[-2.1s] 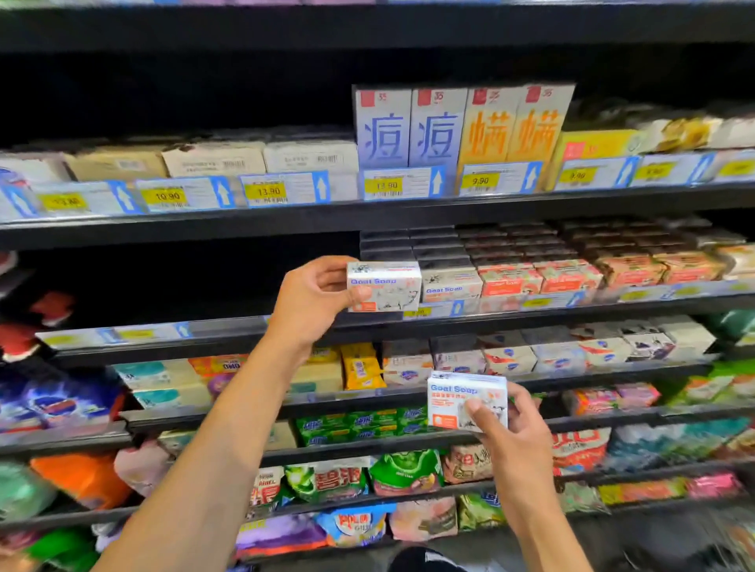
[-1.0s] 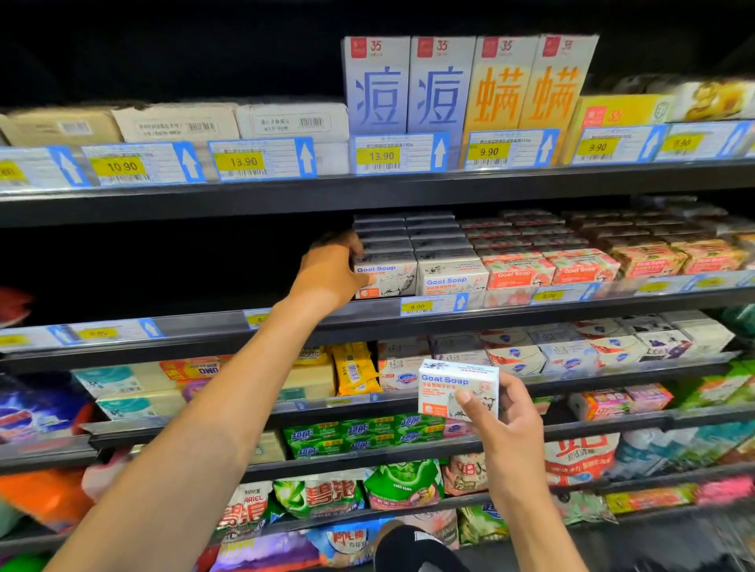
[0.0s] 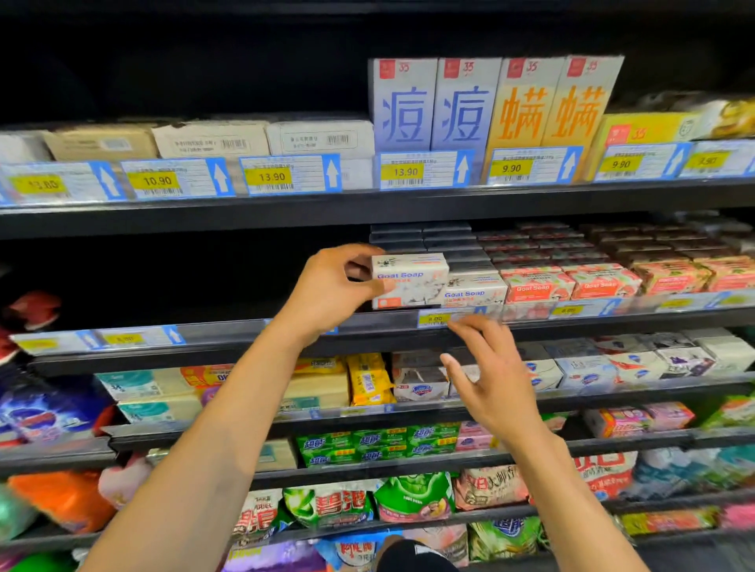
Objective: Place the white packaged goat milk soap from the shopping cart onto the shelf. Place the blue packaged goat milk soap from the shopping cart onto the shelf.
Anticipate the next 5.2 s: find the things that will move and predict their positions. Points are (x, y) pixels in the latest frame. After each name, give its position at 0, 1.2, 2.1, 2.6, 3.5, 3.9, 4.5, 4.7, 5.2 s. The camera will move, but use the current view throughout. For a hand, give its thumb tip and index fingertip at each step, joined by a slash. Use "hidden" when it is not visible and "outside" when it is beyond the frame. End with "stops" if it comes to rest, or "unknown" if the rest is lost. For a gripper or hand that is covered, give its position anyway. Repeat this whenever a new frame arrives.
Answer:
white Goat Soap box: (409, 281) (407, 299) stops
left hand: (388, 283)/(387, 254) (392, 300)/(389, 272) (605, 571)/(604, 501) outside outside outside outside outside outside
right hand: (446, 355)/(453, 326) (455, 365)/(450, 329) outside outside outside outside outside outside outside

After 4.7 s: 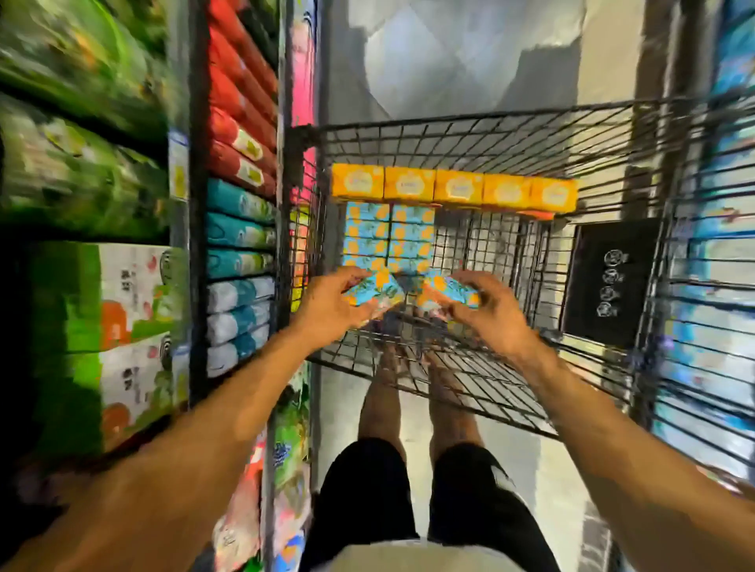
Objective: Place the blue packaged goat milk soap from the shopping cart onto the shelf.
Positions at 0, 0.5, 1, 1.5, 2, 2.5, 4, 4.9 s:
blue and orange Goat Soap box: (374, 290) (353, 531) outside outside outside outside hidden hidden
blue and orange Goat Soap box: (448, 292) (527, 436) outside outside outside outside outside outside
left hand: (373, 305)/(366, 279) (355, 550)/(323, 479) outside outside outside outside outside outside
right hand: (453, 311)/(454, 286) (540, 474)/(515, 388) outside outside outside outside outside outside

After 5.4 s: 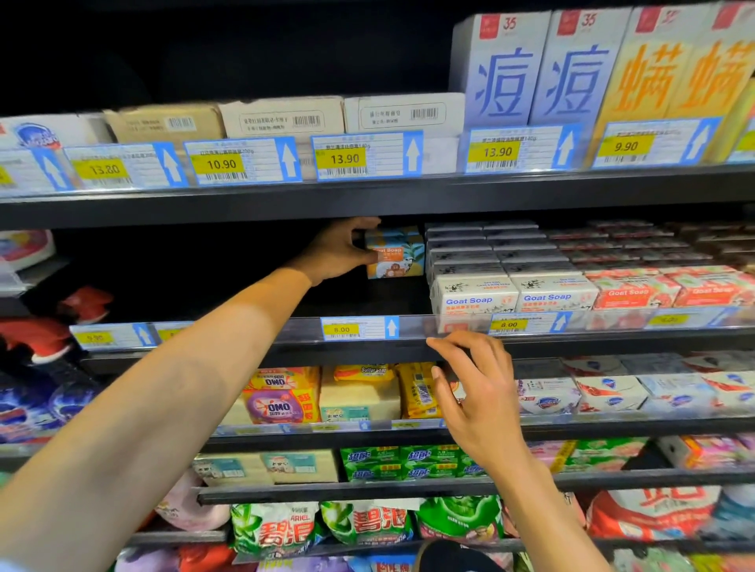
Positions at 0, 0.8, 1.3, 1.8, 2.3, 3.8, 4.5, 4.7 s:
left hand: (379, 258)/(378, 227) (481, 489)/(476, 421) outside outside outside outside outside outside
right hand: (441, 369)/(437, 342) (605, 558)/(613, 485) outside outside outside outside outside outside

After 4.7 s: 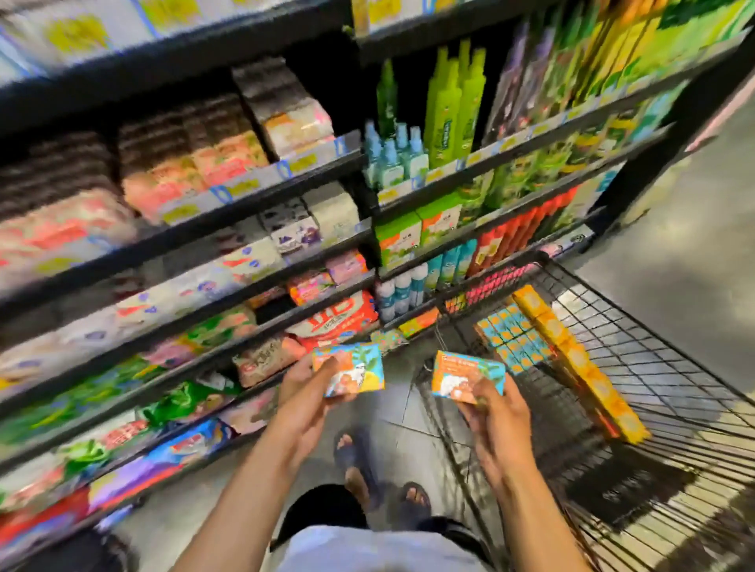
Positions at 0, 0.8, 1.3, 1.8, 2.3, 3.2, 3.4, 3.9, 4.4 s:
blue and orange Goat Soap box: (349, 369) outside outside outside outside outside outside outside hidden
blue and orange Goat Soap box: (468, 377) outside outside outside outside outside outside outside outside
left hand: (343, 361)/(349, 353) outside outside outside outside outside outside outside outside
right hand: (470, 380)/(470, 371) outside outside outside outside outside outside outside outside

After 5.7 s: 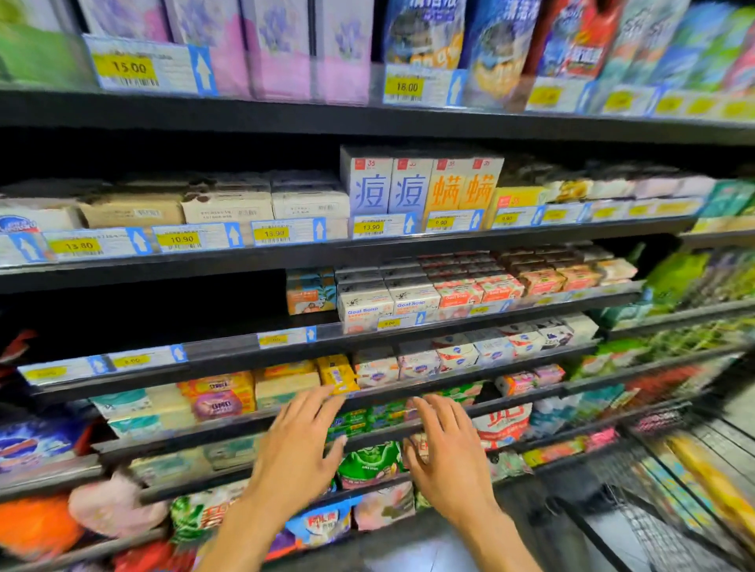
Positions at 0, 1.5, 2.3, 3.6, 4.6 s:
blue and orange Goat Soap box: hidden (656, 478) (656, 478) outside (588, 434)
blue and orange Goat Soap box: hidden (683, 509) (683, 509) outside (658, 404)
left hand: (348, 438)/(344, 396) (750, 467)/(752, 452) (646, 475)/(656, 476) outside (583, 438)/(569, 428)
right hand: (407, 443)/(417, 403) outside (677, 521)/(691, 520) outside (662, 402)/(664, 398)

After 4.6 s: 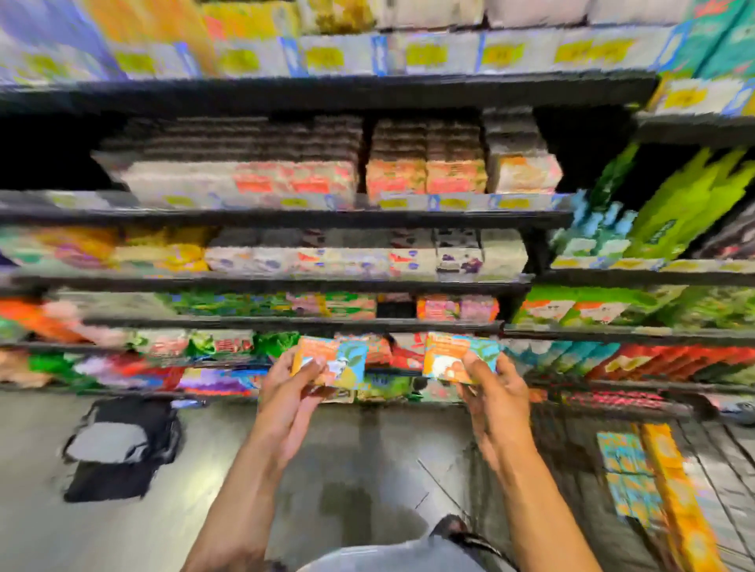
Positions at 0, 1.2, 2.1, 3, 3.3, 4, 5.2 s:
blue and orange Goat Soap box: (330, 362) outside (88, 168) (66, 167) stops
blue and orange Goat Soap box: (461, 357) (95, 291) (142, 244) (119, 222) (79, 201) (81, 167) (78, 177)
left hand: (325, 365)/(326, 352) outside (90, 173)/(85, 149) (78, 169)/(70, 139) (70, 208)/(73, 178) (74, 169)/(69, 143) (162, 264)/(175, 231)
right hand: (465, 356)/(470, 351) (89, 289)/(113, 283) (136, 240)/(161, 237) (115, 223)/(144, 209) (84, 205)/(109, 188) (146, 238)/(142, 211) (213, 293)/(236, 261)

